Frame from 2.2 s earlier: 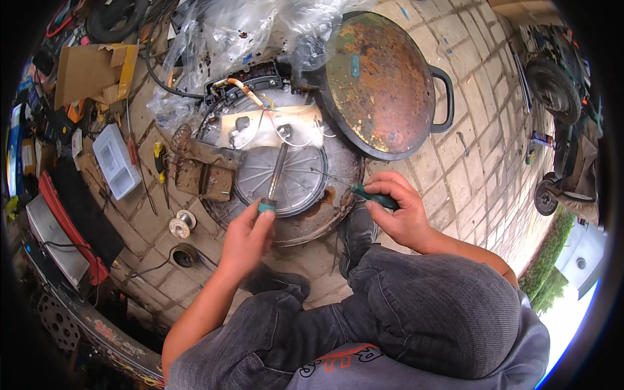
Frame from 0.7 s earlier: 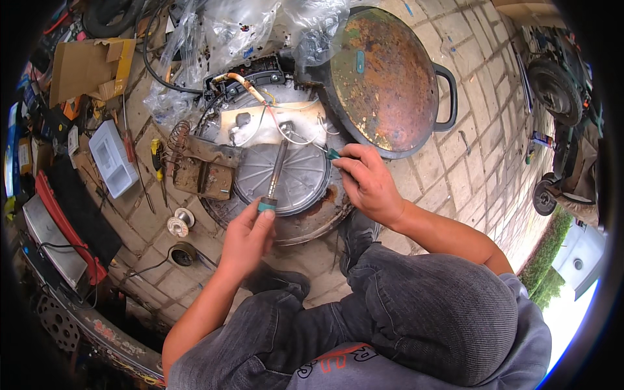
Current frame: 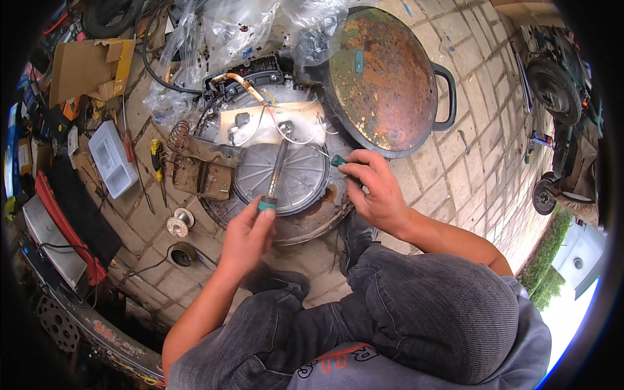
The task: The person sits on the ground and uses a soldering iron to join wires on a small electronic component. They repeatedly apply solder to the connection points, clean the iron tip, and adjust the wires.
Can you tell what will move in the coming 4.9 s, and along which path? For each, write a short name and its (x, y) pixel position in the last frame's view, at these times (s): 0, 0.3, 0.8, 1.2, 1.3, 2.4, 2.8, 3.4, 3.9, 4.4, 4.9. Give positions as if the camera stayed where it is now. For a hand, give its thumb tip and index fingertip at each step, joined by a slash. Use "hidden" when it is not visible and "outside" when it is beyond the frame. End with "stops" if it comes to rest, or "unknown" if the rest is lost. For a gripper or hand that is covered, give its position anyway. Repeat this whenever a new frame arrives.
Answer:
soldering iron with teal handle: (268, 201) (268, 201) (268, 200) (264, 199) (262, 199) (267, 198) (265, 212) (276, 219) (285, 211) (288, 203) (289, 203)
green-handled screwdriver: (338, 162) (340, 164) (378, 189) (406, 207) (405, 205) (379, 176) stops
left hand: (270, 209)/(272, 200) (270, 209)/(273, 201) (270, 208)/(273, 200) (265, 207)/(271, 204) (262, 206)/(269, 206) (269, 207)/(274, 205) (267, 222)/(272, 222) (268, 228)/(284, 225) (276, 216)/(285, 221) (278, 207)/(289, 215) (279, 206)/(292, 215)
right hand: (350, 181)/(344, 170) (351, 183)/(347, 172) (389, 202)/(387, 185) (408, 214)/(404, 203) (403, 215)/(402, 202) (379, 188)/(380, 167) (400, 226)/(396, 205) (269, 245)/(265, 234) (278, 231)/(273, 231) (280, 224)/(277, 229) (282, 225)/(276, 230)

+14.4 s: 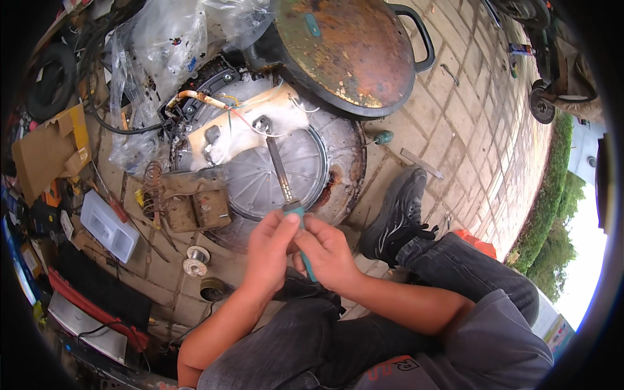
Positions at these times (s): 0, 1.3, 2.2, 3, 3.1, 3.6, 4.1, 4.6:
soldering iron with teal handle: (293, 207) (303, 202) (296, 222) (308, 206) (315, 195) (294, 255) (253, 280) (229, 282)
white spool of solder wire: (196, 262) (196, 262) (190, 272) (254, 256) (258, 260) (203, 294) (191, 255) (187, 257)
left hand: (291, 214)/(300, 218) (215, 273)/(184, 258) (194, 283)/(176, 254) (269, 270)/(238, 228) (271, 278)/(244, 232) (217, 298)/(188, 271) (199, 263)/(173, 252) (244, 305)/(233, 279)
right hand: (295, 228)/(289, 238) (306, 225)/(299, 222) (296, 249)/(292, 248) (276, 242)/(277, 228) (283, 233)/(283, 227) (287, 277)/(286, 273) (264, 295)/(274, 283) (236, 300)/(244, 290)

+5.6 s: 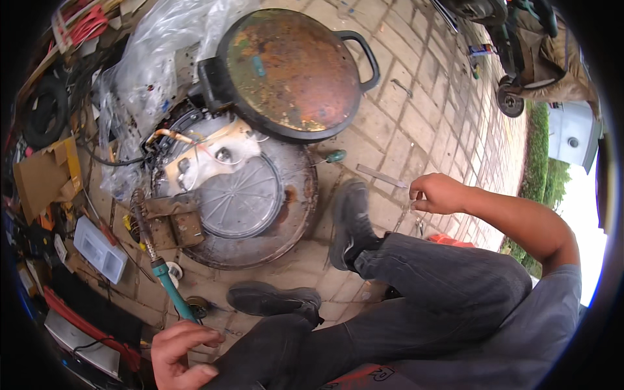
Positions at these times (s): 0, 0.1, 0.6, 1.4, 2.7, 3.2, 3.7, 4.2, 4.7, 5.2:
flat metal file: (382, 176) (381, 173) (379, 181) (277, 184) (256, 174) (259, 176) (255, 166) (257, 179) (251, 173) (246, 170)
left hand: (218, 371)/(214, 337) (269, 363)/(259, 340) (264, 207)/(253, 196) (252, 190)/(255, 192) (259, 181)/(275, 180) (260, 178)/(279, 184) (254, 173)/(272, 179) (258, 182)/(275, 187) (253, 177)/(272, 184) (250, 175)/(270, 181)
right hand: (415, 209)/(418, 200) (408, 198)/(410, 190) (385, 189)/(383, 180) (285, 192)/(287, 197) (268, 183)/(273, 192) (273, 183)/(275, 189) (265, 176)/(267, 186) (270, 185)/(274, 195) (265, 181)/(267, 193) (262, 178)/(269, 194)

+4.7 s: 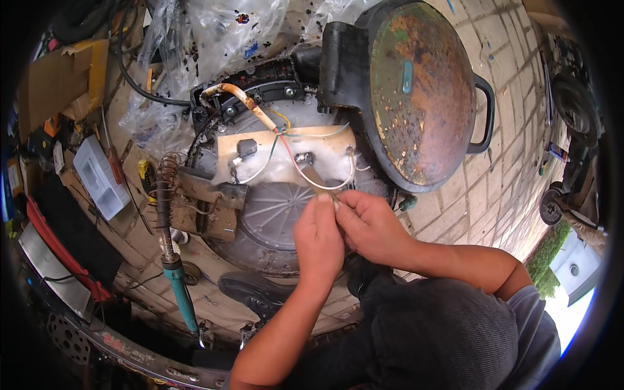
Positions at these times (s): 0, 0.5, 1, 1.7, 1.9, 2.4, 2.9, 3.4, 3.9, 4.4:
flat metal file: (320, 186) (317, 182) (316, 182) (323, 180) (322, 179) (323, 182) (326, 174) (326, 171) (330, 183) (317, 179)
left hand: (322, 196)/(336, 208) (320, 193)/(337, 206) (319, 192)/(338, 208) (324, 191)/(340, 202) (322, 190)/(338, 201) (326, 196)/(341, 210) (326, 186)/(341, 206) (325, 179)/(340, 201) (329, 191)/(345, 208) (321, 188)/(340, 197)
right hand: (334, 207)/(327, 216) (334, 205)/(330, 221) (333, 205)/(335, 227) (337, 201)/(331, 205) (337, 200)/(329, 201) (340, 204)/(338, 212) (339, 197)/(338, 209) (338, 191)/(338, 208) (342, 203)/(343, 217) (335, 198)/(334, 208)

